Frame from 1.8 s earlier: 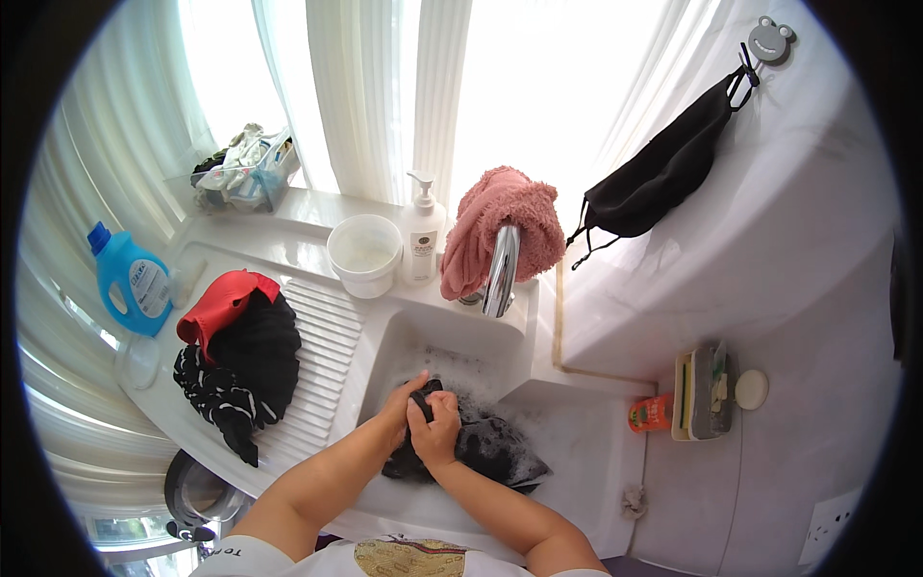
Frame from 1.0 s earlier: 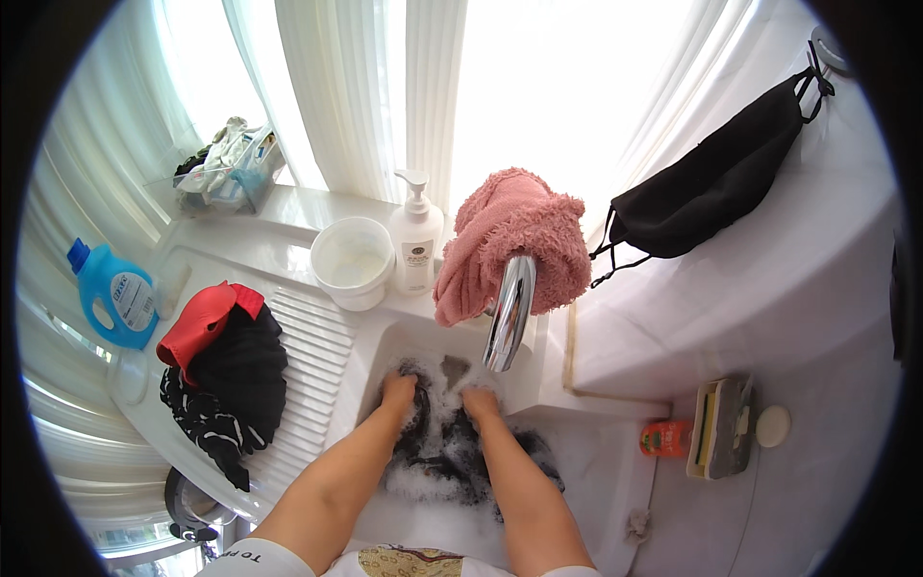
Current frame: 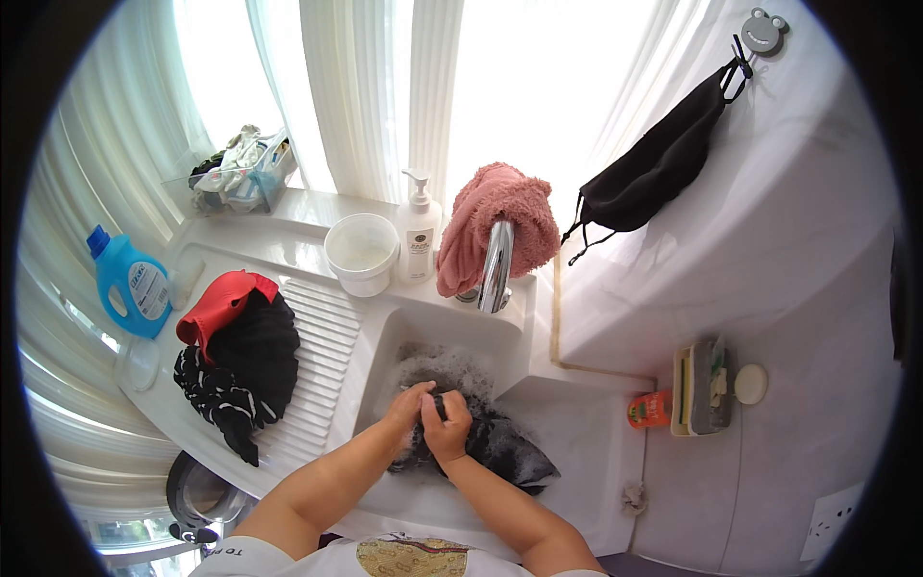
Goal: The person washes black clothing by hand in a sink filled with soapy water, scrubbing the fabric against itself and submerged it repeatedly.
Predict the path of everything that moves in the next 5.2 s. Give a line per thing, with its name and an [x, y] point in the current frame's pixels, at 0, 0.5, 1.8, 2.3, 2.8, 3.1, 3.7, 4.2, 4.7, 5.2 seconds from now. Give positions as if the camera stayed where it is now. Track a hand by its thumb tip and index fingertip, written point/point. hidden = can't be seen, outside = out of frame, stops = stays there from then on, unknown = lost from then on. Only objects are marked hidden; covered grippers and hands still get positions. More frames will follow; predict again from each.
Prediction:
wet black garment: [469, 437] [444, 397] [475, 437] [442, 406] [454, 438] [461, 413] [453, 427] [463, 414] [457, 420] [454, 410]
left hand: [428, 387]/[438, 398] [429, 349]/[420, 344] [428, 376]/[438, 392] [430, 368]/[420, 359] [430, 400]/[427, 394] [427, 463]/[436, 448] [407, 382]/[422, 366] [419, 363]/[432, 334] [419, 437]/[418, 401] [389, 380]/[384, 366]
right hand: [428, 398]/[438, 406] [471, 353]/[486, 346] [427, 403]/[437, 404] [457, 365]/[472, 356] [452, 410]/[458, 398] [469, 483]/[456, 463] [511, 407]/[495, 379] [502, 391]/[504, 374] [486, 444]/[502, 416] [529, 386]/[516, 372]

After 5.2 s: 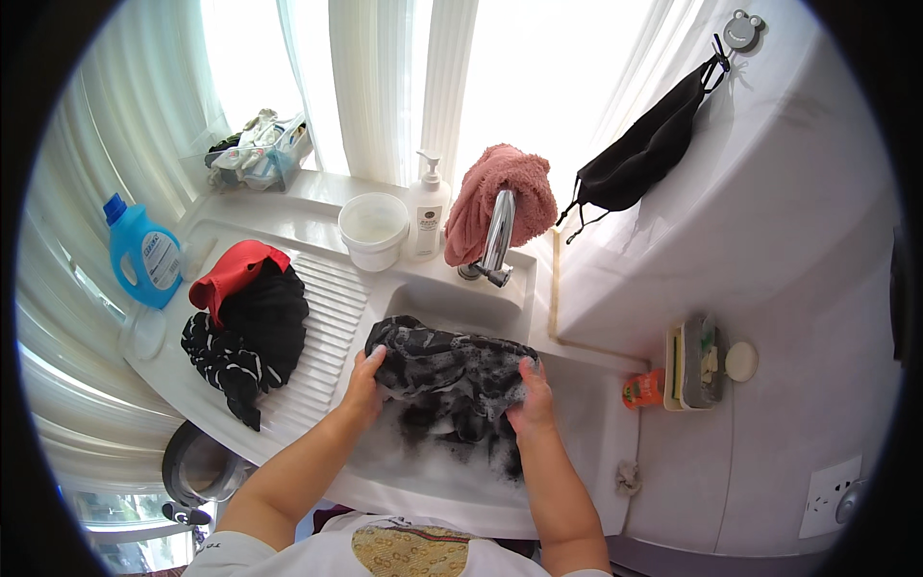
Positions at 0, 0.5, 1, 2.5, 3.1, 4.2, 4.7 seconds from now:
wet black garment: [451, 382] [457, 386] [448, 404] [467, 405] [451, 416] [465, 411] [440, 377]
left hand: [389, 352]/[385, 340] [414, 366]/[397, 344] [417, 372]/[417, 369] [417, 352]/[424, 363] [429, 378]/[423, 366] [425, 356]/[435, 362] [429, 343]/[406, 306]
right hand: [524, 359]/[511, 348] [517, 354]/[526, 344] [455, 378]/[456, 359] [414, 378]/[429, 370] [441, 384]/[454, 374] [441, 357]/[451, 361] [451, 353]/[470, 331]

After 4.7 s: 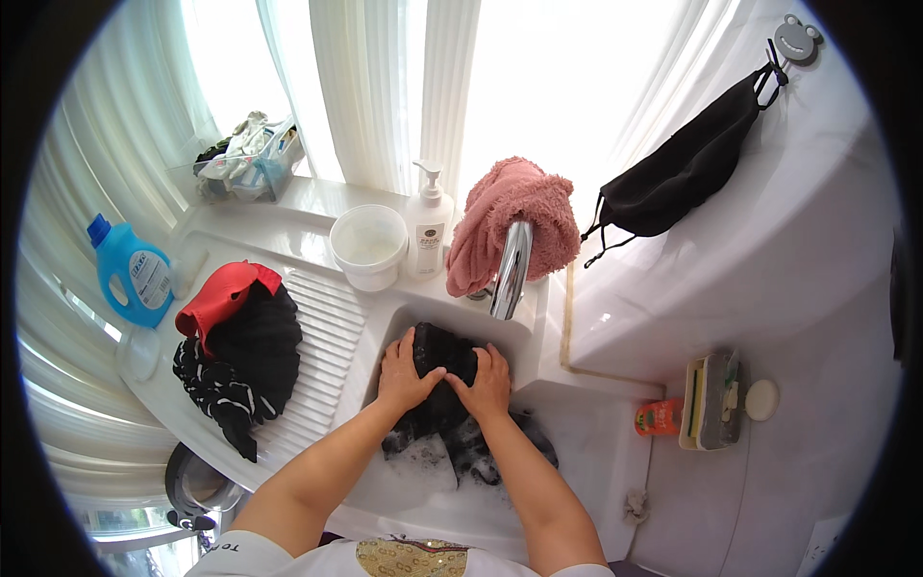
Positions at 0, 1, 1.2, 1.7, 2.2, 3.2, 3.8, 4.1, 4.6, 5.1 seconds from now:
wet black garment: [446, 401] [475, 437] [474, 434] [459, 435] [456, 431] [474, 439] [456, 418] [470, 422] [452, 440] [453, 440]
left hand: [433, 365]/[409, 326] [435, 368]/[448, 375] [423, 370]/[438, 377] [434, 382]/[436, 395] [426, 388]/[421, 363] [436, 371]/[445, 384] [432, 403]/[434, 371] [419, 456]/[426, 431] [399, 436]/[418, 410] [412, 436]/[410, 428]
right hand: [457, 375]/[477, 351] [439, 389]/[455, 381] [408, 408]/[428, 402] [450, 373]/[455, 374] [455, 390]/[456, 376] [440, 381]/[451, 386] [449, 434]/[471, 400] [510, 410]/[507, 396] [453, 465]/[428, 443] [481, 449]/[485, 442]

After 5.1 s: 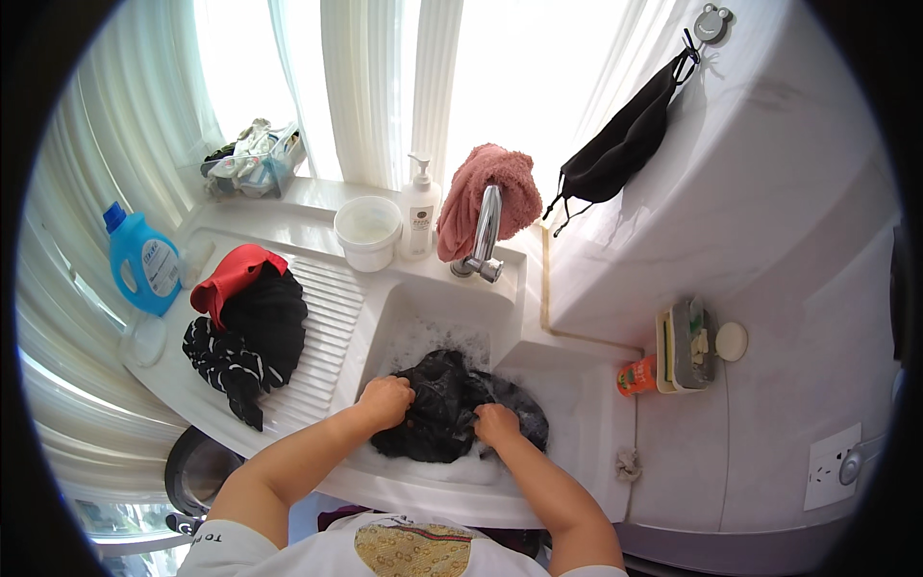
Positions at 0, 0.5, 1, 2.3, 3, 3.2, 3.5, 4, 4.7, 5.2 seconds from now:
wet black garment: [447, 411] [439, 373] [448, 428] [453, 402] [466, 404] [465, 401] [453, 400] [446, 397] [439, 419] [443, 416]
left hand: [409, 406]/[407, 400] [405, 315]/[391, 312] [424, 384]/[419, 371] [445, 408]/[439, 376] [419, 399]/[419, 391] [426, 388]/[413, 379] [443, 419]/[413, 405] [430, 405]/[428, 377] [419, 386]/[416, 378] [433, 368]/[428, 365]
right hand: [475, 421]/[478, 415] [481, 330]/[484, 343] [453, 383]/[448, 367] [460, 407]/[472, 372] [451, 414]/[461, 392] [508, 418]/[537, 398] [478, 394]/[483, 392] [424, 440]/[452, 389] [431, 397]/[443, 389] [465, 380]/[466, 378]

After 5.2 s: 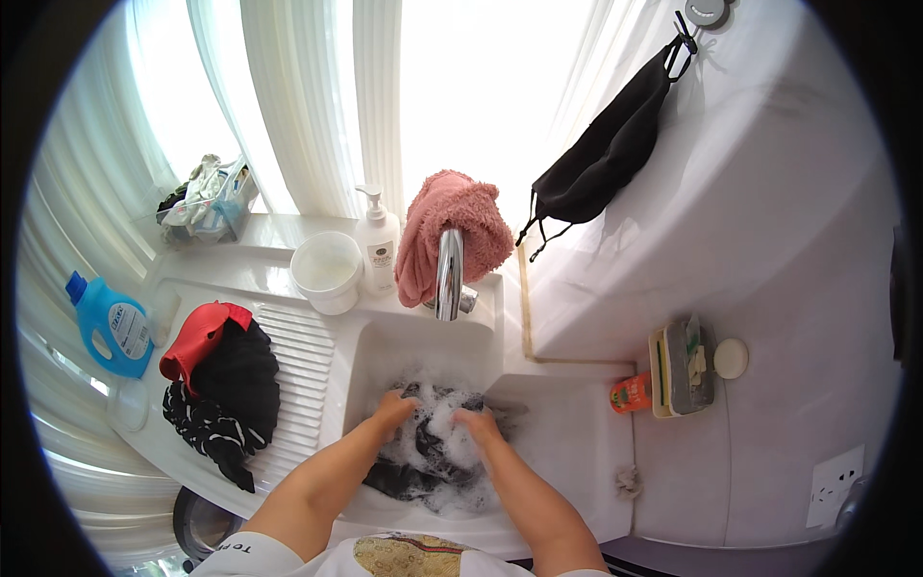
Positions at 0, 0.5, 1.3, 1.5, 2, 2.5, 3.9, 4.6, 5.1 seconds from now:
left hand: [419, 400]/[414, 396] [423, 461]/[415, 445] [401, 374]/[406, 381] [415, 444]/[407, 428] [417, 452]/[421, 428] [404, 395]/[394, 386] [424, 384]/[409, 381] [442, 453]/[418, 415] [432, 413]/[422, 412]
right hand: [453, 410]/[455, 405] [431, 491]/[428, 441] [426, 407]/[433, 375] [444, 473]/[444, 418] [437, 467]/[429, 436] [437, 385]/[444, 383] [431, 394]/[443, 394] [430, 486]/[432, 432] [447, 440]/[446, 438]

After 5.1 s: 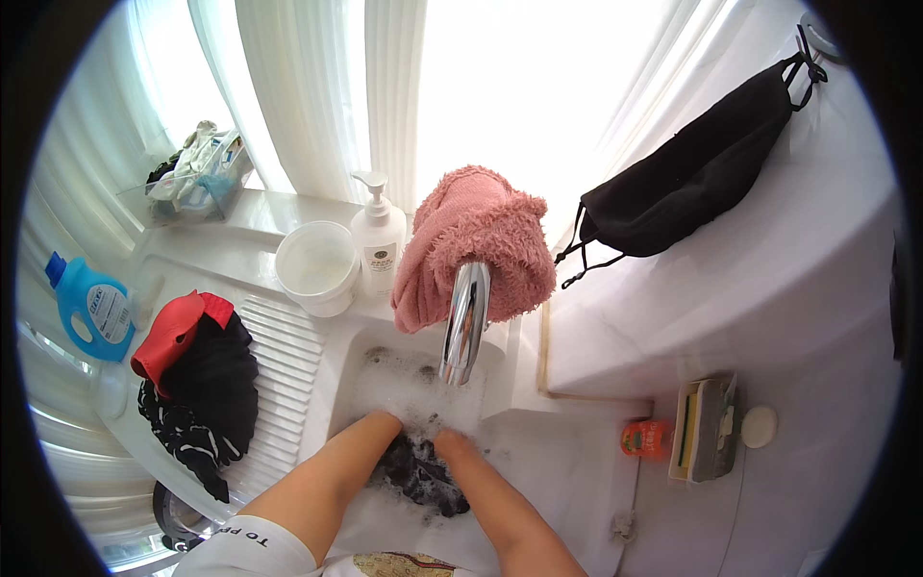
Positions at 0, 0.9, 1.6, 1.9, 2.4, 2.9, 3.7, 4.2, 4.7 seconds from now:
wet black garment: [420, 470] [424, 463] [423, 464] [428, 477] [427, 480] [442, 452] [439, 440] [425, 450] [415, 472]
left hand: [425, 420]/[416, 416] [418, 460]/[400, 429] [420, 424]/[410, 414] [422, 496]/[410, 455] [425, 451]/[410, 446] [440, 379]/[429, 385] [432, 448]/[424, 418] [445, 407]/[440, 385] [387, 484]/[390, 466]
right hand: [439, 449]/[437, 445] [412, 481]/[424, 449] [433, 394]/[455, 393] [456, 467]/[453, 449] [424, 490]/[431, 470] [465, 419]/[470, 417] [416, 483]/[436, 438] [433, 460]/[443, 441] [435, 447]/[428, 436]

